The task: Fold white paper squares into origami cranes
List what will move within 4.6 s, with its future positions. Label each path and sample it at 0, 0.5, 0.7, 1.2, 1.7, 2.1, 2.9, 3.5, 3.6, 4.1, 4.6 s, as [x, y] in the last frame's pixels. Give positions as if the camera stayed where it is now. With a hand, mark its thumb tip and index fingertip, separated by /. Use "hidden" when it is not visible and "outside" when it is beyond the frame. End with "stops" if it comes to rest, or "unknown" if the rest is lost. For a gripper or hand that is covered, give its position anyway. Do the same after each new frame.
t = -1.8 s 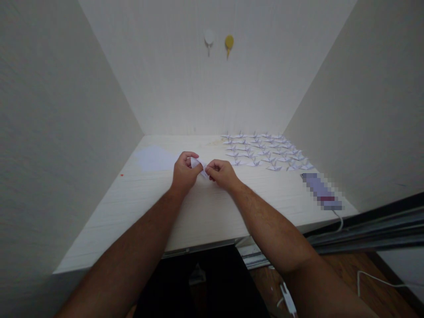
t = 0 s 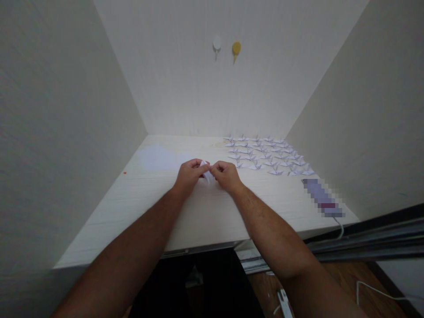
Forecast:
partly folded white paper crane: [207, 172] [205, 174] [204, 175] [211, 165] [214, 165] [215, 166] [215, 167] [215, 167] [214, 165] [212, 165] [211, 169]
right hand: [209, 167]/[212, 174] [208, 170]/[211, 176] [207, 171]/[210, 178] [216, 161]/[216, 167] [214, 163]/[217, 168] [216, 163]/[220, 168] [219, 162]/[219, 160] [223, 161]/[220, 159] [222, 161]/[220, 156] [216, 161]/[218, 165] [215, 163]/[215, 163]

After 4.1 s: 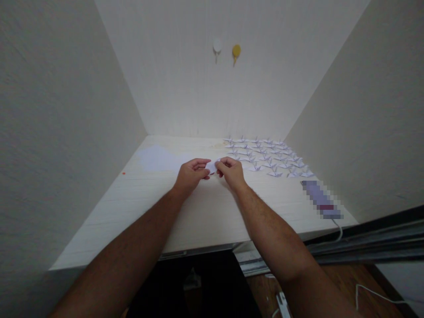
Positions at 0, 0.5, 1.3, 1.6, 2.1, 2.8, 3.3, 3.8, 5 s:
left hand: [213, 171]/[210, 162] [212, 166]/[210, 169] [212, 169]/[210, 170] [212, 169]/[208, 171] [209, 164]/[207, 168] [212, 168]/[209, 167] [207, 167]/[206, 165] [204, 165]/[201, 163] [208, 166]/[204, 169]
right hand: [216, 162]/[218, 166] [215, 164]/[215, 164] [214, 164]/[216, 165] [218, 164]/[217, 165] [217, 163]/[218, 165] [213, 168]/[216, 172] stops

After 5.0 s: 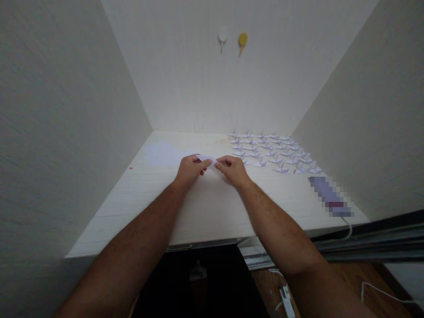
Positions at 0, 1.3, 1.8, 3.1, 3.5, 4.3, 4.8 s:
partly folded white paper crane: [210, 162] [214, 167] [213, 170] [210, 168] [210, 166] stops
left hand: [213, 161]/[209, 164] [216, 169]/[212, 171] [214, 169]/[210, 175] [211, 165]/[209, 169] [212, 164]/[210, 168] [214, 165]/[211, 165] [215, 166]/[212, 166]

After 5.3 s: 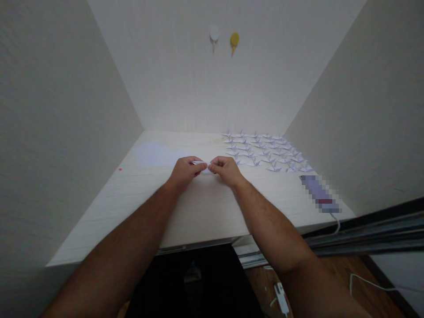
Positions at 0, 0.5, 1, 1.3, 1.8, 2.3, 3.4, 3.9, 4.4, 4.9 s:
left hand: [208, 165]/[204, 167] [208, 167]/[203, 169] [205, 164]/[203, 168] [202, 157]/[209, 165] [209, 166]/[205, 164] [206, 168]/[204, 173] [207, 162]/[207, 164] stops
right hand: [208, 167]/[211, 168] [208, 168]/[211, 169] [209, 168]/[211, 169] [209, 165]/[210, 164] [209, 164]/[209, 163] [209, 167]/[210, 168] [213, 159]/[210, 161] [209, 165]/[210, 164] stops

